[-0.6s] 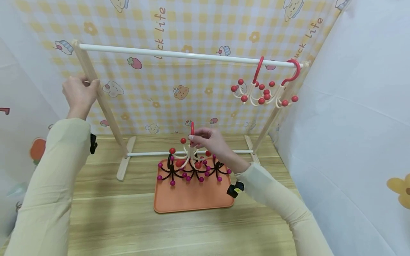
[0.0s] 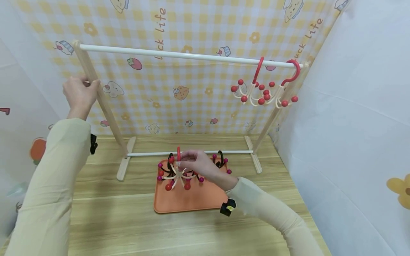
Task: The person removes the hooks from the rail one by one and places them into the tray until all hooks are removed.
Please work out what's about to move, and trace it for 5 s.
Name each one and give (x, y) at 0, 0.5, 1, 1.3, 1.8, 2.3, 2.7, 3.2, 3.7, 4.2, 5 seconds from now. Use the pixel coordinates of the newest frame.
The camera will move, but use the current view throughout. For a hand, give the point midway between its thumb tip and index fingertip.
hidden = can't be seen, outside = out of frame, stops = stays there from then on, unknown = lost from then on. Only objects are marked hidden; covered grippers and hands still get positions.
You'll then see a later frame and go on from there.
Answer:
cream claw hanger with red hook and red balls: (179, 173) (172, 187) (170, 191) stops
right hand: (174, 163) (168, 180) (165, 187) (166, 187) (165, 189) (166, 187) (178, 175) (192, 150) (206, 132) (220, 120) (243, 103)

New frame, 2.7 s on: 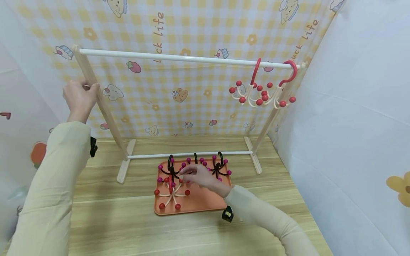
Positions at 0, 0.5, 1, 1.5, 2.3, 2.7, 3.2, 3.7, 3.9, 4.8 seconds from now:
right hand: (177, 177) (192, 151) (205, 133) (219, 121) (241, 104) (248, 93) (256, 80) (251, 74) (250, 73) (251, 67)

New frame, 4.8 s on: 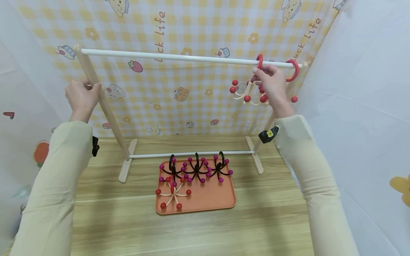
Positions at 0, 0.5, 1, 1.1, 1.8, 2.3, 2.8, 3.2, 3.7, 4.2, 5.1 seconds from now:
cream claw hanger with red hook and red balls: (250, 85) (250, 84) (242, 100) (240, 103) (226, 130) (220, 147) (213, 156) (209, 165) (203, 175) (198, 186) (196, 191)
right hand: (253, 66) (254, 64) (247, 79) (245, 83) (229, 113) (221, 130) (214, 141) (209, 151) (201, 163) (197, 175) (194, 184)

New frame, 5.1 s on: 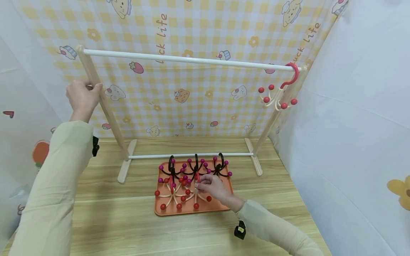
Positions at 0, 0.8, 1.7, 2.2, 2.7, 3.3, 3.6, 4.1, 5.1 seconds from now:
right hand: (194, 185) (195, 183) (216, 147) (228, 130) (243, 115) (268, 89) (284, 77) (304, 68) (289, 72)

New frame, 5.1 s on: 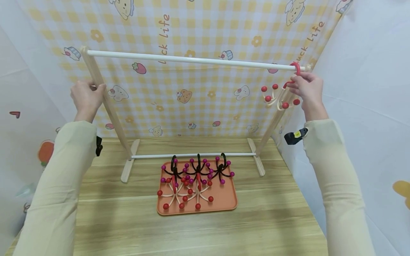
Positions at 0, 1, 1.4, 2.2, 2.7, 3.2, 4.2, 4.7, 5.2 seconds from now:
cream claw hanger with red hook and red balls: (283, 92) (284, 88) (276, 99) (259, 131) (249, 145) (242, 162) (227, 185) (224, 189) (222, 191)
right hand: (292, 71) (298, 65) (289, 77) (266, 112) (256, 131) (248, 149) (231, 174) (227, 178) (224, 183)

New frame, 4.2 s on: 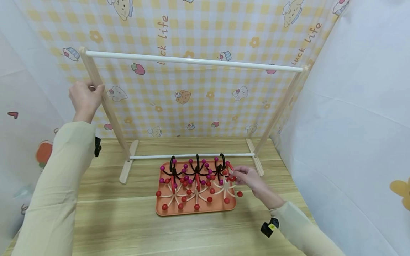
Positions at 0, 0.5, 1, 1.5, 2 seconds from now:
right hand: (229, 174) (226, 179) (223, 183) (227, 177) unknown

